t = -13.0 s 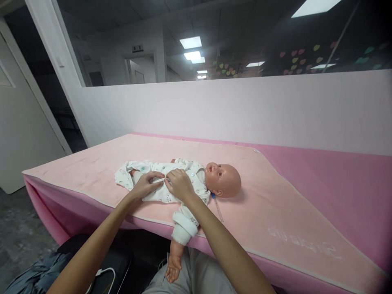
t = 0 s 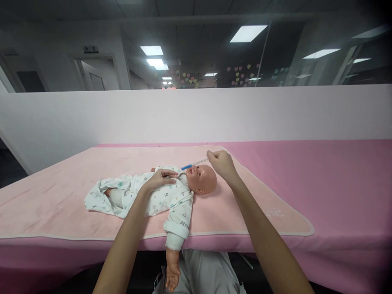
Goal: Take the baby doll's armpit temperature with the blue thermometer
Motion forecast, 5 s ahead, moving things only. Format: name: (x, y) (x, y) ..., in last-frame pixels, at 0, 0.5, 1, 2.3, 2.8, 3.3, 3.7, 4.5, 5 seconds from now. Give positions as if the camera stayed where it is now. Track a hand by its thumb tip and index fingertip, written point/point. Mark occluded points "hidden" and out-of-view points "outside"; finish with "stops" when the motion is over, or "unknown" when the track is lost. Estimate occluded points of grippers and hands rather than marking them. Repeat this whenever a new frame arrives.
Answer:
blue-tipped thermometer: (195, 163) (183, 162) (203, 203) (203, 206) stops
left hand: (177, 183)/(179, 176) (176, 182)/(179, 175) (175, 183)/(179, 173) (174, 180)/(176, 167) (174, 178)/(178, 168) (174, 179)/(177, 169) (175, 181)/(178, 170) (172, 174)/(176, 168) (166, 170)/(168, 170)
right hand: (210, 152)/(218, 162) (197, 150)/(207, 158) (209, 204)/(216, 214) (175, 181)/(170, 176) (176, 183)/(170, 174) (177, 179)/(170, 175) (177, 178)/(171, 176) (176, 181)/(169, 179) (165, 183)/(164, 185)

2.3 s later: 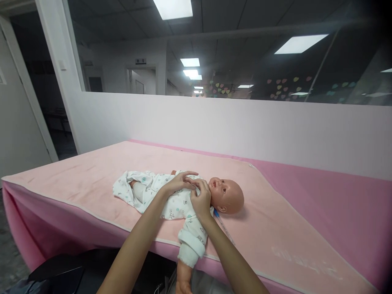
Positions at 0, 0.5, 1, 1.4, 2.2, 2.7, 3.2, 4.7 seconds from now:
left hand: (195, 188)/(199, 175) (196, 186)/(201, 177) (196, 187)/(200, 178) (196, 190)/(200, 179) (195, 182)/(199, 176) (189, 176)/(190, 176) (181, 189)/(181, 189) (180, 191)/(181, 189)
right hand: (196, 190)/(192, 184) (196, 192)/(192, 181) (198, 188)/(193, 182) (199, 187)/(193, 183) (198, 191)/(190, 186) (186, 190)/(184, 191) (184, 189)/(183, 188) (183, 187)/(182, 189)

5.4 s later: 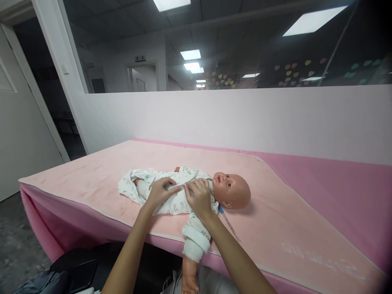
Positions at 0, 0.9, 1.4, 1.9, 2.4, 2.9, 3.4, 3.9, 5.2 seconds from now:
blue-tipped thermometer: (230, 224) (230, 224) (230, 224) (230, 224) (233, 227) (236, 230) (195, 181) hidden hidden
left hand: (179, 188)/(177, 185) (167, 187)/(168, 188) (171, 192)/(172, 192) (168, 192)/(167, 193) (191, 173)/(192, 170) (199, 179)/(199, 176) (191, 165)/(194, 167) (191, 172)/(195, 165) (187, 175)/(192, 168)
right hand: (187, 185)/(186, 187) (186, 184)/(186, 187) (187, 184)/(187, 187) (186, 186)/(186, 188) (218, 212)/(213, 209) (254, 244)/(250, 243) (209, 184)/(205, 187) (202, 181)/(199, 181) (231, 173)/(226, 173)

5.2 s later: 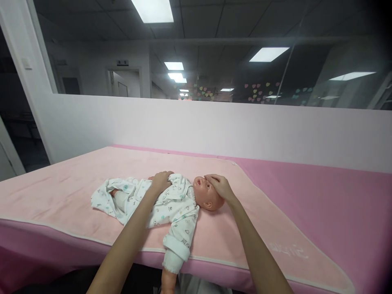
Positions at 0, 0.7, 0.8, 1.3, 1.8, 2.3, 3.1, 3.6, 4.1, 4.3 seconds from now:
right hand: (209, 177)/(205, 178) (217, 178)/(211, 181) (217, 178)/(213, 178) (217, 178)/(213, 178) (218, 179)/(214, 182) stops

